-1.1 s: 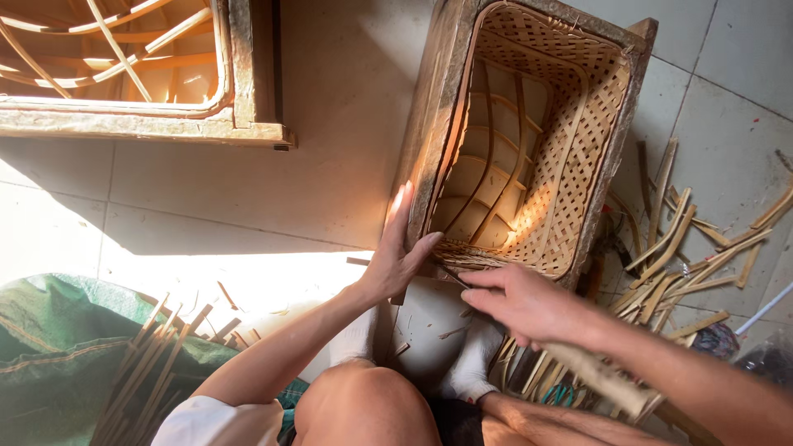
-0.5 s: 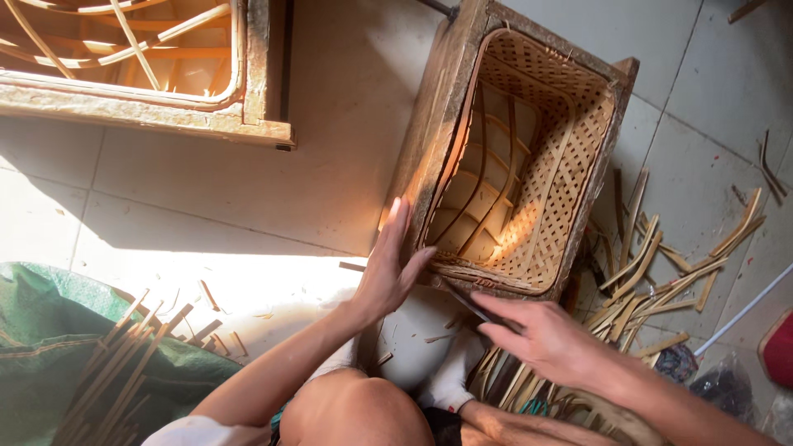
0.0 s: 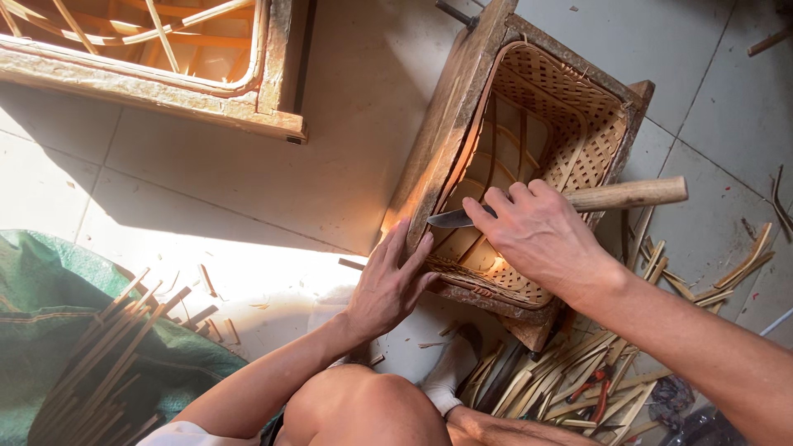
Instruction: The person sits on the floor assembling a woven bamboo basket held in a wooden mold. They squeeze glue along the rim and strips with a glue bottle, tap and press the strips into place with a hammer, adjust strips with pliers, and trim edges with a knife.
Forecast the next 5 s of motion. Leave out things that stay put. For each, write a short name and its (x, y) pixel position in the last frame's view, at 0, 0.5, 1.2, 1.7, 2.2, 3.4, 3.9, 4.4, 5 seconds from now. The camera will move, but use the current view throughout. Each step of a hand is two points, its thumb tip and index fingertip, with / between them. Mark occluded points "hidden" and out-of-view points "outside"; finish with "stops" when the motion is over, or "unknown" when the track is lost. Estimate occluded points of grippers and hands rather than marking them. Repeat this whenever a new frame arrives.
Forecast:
knife with long wooden handle: (564, 202) (563, 172) (457, 85) (546, 158) (527, 380) (498, 388) (591, 382) (661, 61) (611, 23)
left hand: (433, 279)/(428, 235) (436, 279)/(431, 237) (436, 267)/(404, 209) (410, 236)/(406, 203) (423, 255)/(408, 206) (438, 264)/(416, 209) (448, 241)/(419, 180) (457, 145)/(429, 105) (446, 158)/(420, 105)
right hand: (499, 225)/(479, 197) (496, 204)/(494, 192) (461, 156)/(478, 155) (532, 169)/(535, 163) (475, 336)/(457, 290) (463, 346)/(455, 298) (501, 322)/(477, 282) (584, 56)/(589, 58) (546, 38)/(550, 42)

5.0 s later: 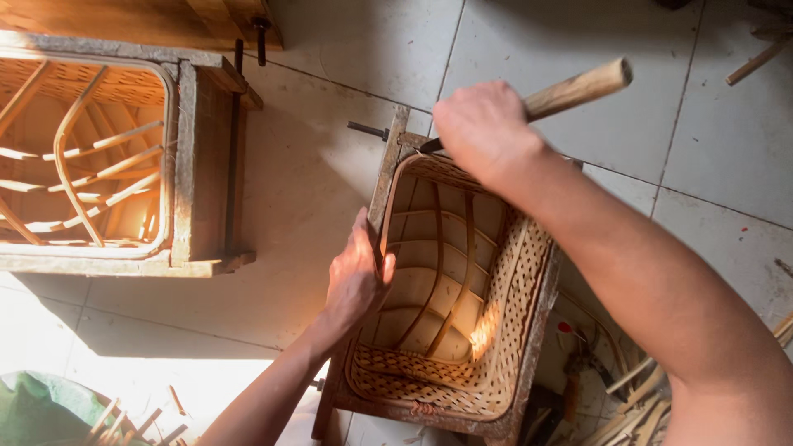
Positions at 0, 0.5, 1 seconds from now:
knife with long wooden handle: (527, 109) (538, 102) (680, 246)
left hand: (392, 254)/(358, 209) (392, 262)/(362, 215) (457, 215)/(464, 149)
right hand: (465, 131)/(472, 134) (472, 141)/(484, 140) (607, 224)/(614, 232)

